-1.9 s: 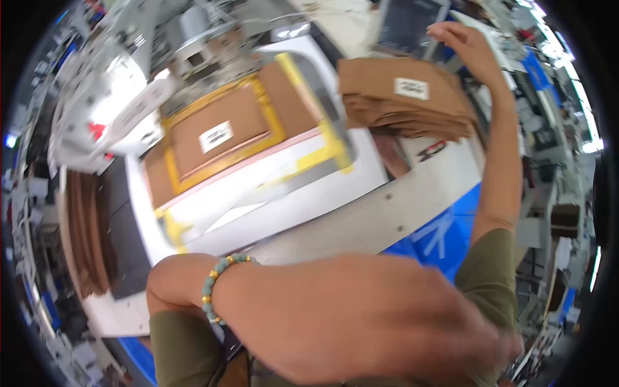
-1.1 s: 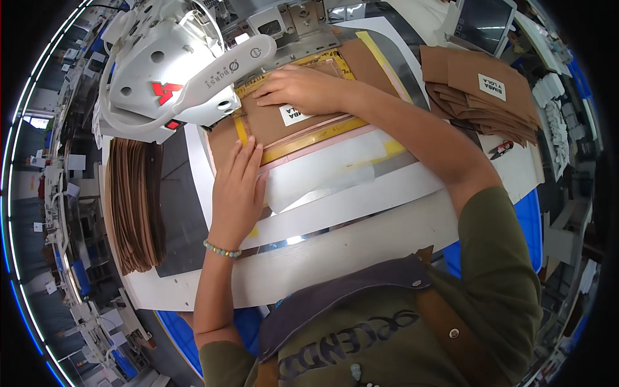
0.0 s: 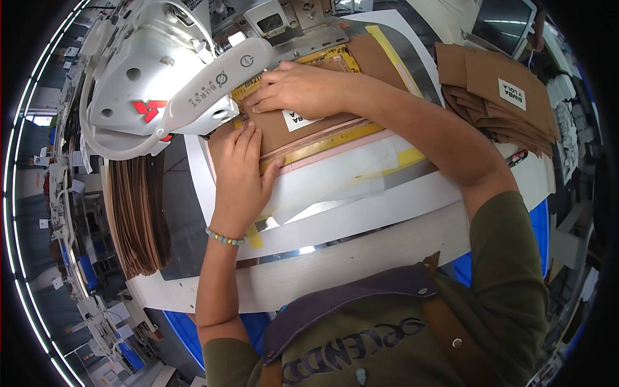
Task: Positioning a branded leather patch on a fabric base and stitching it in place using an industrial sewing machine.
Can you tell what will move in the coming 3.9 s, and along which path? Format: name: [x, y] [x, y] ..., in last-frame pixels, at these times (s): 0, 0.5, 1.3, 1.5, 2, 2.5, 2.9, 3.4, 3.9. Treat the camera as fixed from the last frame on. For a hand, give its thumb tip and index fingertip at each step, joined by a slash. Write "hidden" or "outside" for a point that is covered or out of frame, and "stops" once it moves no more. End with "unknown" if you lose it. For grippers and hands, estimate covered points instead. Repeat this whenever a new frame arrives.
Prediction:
thin brown sewing thread: hidden hidden hidden hidden hidden [246, 112] [259, 109] [284, 171] [250, 165]
left hand: [278, 161]/[257, 132] [281, 167]/[262, 141] [271, 177]/[262, 153] [274, 177]/[267, 153] [261, 176]/[253, 156] [265, 189]/[258, 169] [261, 141]/[264, 112] [280, 182]/[279, 179] [258, 181]/[254, 181]
right hand: [285, 104]/[259, 111] [286, 113]/[260, 119] [373, 100]/[363, 93] [367, 100]/[356, 92] [307, 102]/[297, 96] [244, 108]/[248, 113] [277, 119]/[277, 120] [314, 169]/[317, 172] [532, 37]/[542, 55]

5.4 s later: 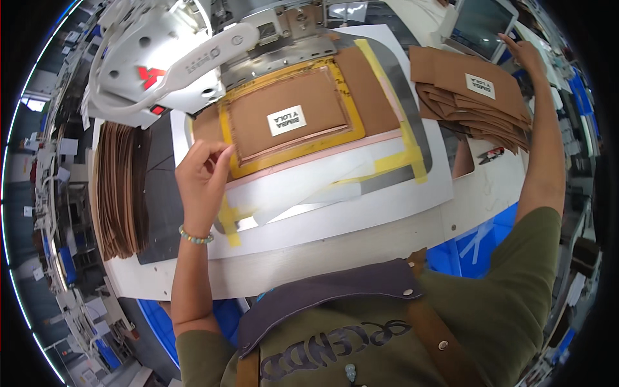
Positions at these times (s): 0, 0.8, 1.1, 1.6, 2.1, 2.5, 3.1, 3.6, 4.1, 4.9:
red and black thread snips: [491, 155] [491, 155] [480, 152] [484, 162] [514, 154] [465, 27] [509, 43] [498, 80] [303, 124] [385, 163]
thin brown sewing thread: [229, 138] [234, 144] [249, 147] [245, 154] [254, 169] [267, 185] [265, 176] [297, 180] [311, 187] [256, 120]
left hand: [230, 149]/[225, 151] [236, 155]/[234, 155] [253, 157]/[250, 158] [248, 162]/[247, 165] [251, 176]/[255, 185] [257, 191]/[257, 202] [257, 180]/[256, 190] [295, 186]/[292, 189] [304, 192]/[307, 188] [251, 125]/[248, 122]
right hand: [517, 49]/[498, 30] [504, 154]/[496, 148] [488, 160]/[481, 138] [492, 164]/[485, 145] [505, 134]/[494, 122] [447, 23]/[456, 25] [486, 33]/[500, 59] [480, 23]/[452, 36] [273, 87]/[266, 116] [274, 127]/[294, 123]

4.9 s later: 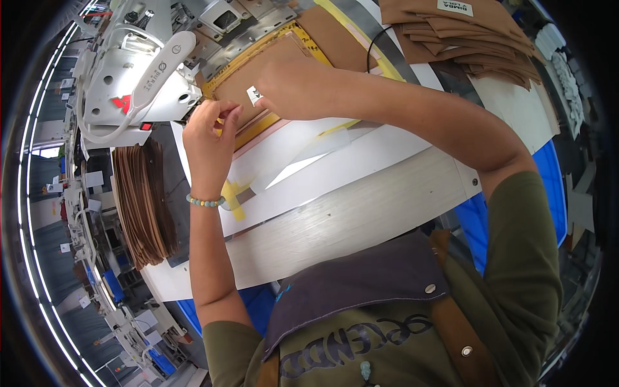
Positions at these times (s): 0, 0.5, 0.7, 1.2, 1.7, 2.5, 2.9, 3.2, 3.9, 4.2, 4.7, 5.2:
red and black thread snips: [362, 113] [443, 143] [424, 86] hidden hidden hidden hidden [436, 79] stops
thin brown sewing thread: [241, 104] [226, 117] [229, 129] [204, 133] [203, 134] [223, 128] [209, 102] [205, 100] [205, 104] [200, 103] stops
left hand: [238, 110]/[234, 109] [229, 123]/[226, 128] [230, 131]/[228, 131] [207, 187]/[204, 172] [200, 168]/[201, 164] [226, 136]/[221, 134] [209, 109]/[208, 108] [205, 109]/[203, 107] [203, 110]/[200, 107] [199, 110]/[197, 106] [200, 110]/[198, 109] [197, 111]/[196, 111]
right hand: [260, 107]/[282, 98] [445, 195]/[412, 169] [425, 104]/[421, 96] [434, 38]/[432, 42] [435, 48]/[432, 48] [392, 45]/[388, 40] [239, 78]/[249, 80] [209, 86]/[202, 90] [213, 104]/[212, 102] [204, 106]/[204, 103] [208, 104]/[207, 105] [215, 94]/[212, 97]

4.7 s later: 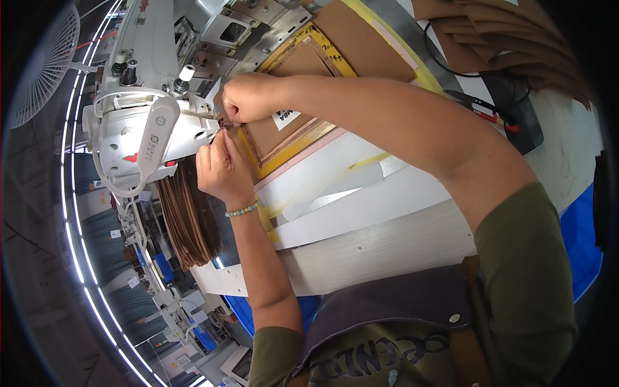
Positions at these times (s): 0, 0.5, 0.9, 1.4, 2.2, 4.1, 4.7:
right hand: [235, 124]/[234, 124] [240, 113]/[239, 115] [240, 112]/[238, 116] [217, 102]/[223, 105] [227, 110]/[224, 111] [239, 113]/[241, 113] [239, 114]/[240, 114]

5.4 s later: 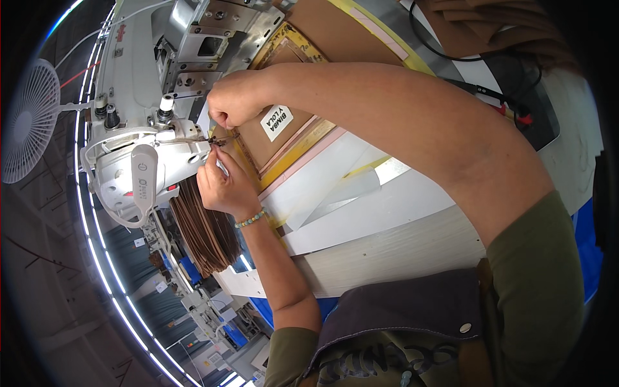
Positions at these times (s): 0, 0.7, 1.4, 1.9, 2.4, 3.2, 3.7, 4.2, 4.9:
right hand: [234, 126]/[230, 127] [233, 124]/[232, 126] [230, 138]/[219, 140] [231, 142]/[226, 142] [233, 135]/[233, 133] [236, 133]/[235, 131] [236, 136]/[233, 132] [236, 132]/[236, 131] [225, 141]/[230, 136]

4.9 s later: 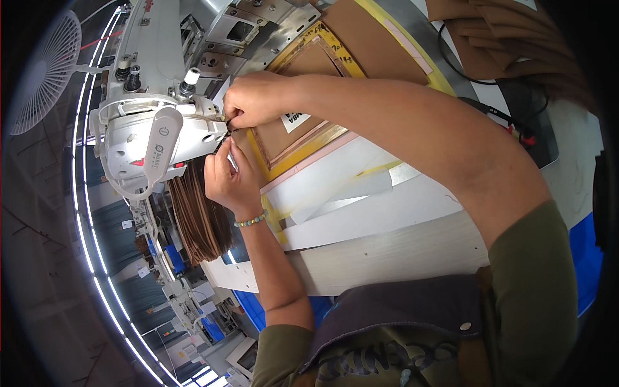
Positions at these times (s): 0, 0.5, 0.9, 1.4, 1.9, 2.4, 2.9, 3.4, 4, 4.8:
right hand: [239, 127]/[244, 123] [242, 125]/[242, 121] [239, 124]/[248, 123] [242, 124]/[244, 122] [238, 121]/[248, 119] [241, 116]/[249, 117] [246, 132]/[242, 129] [253, 119]/[254, 120] stops

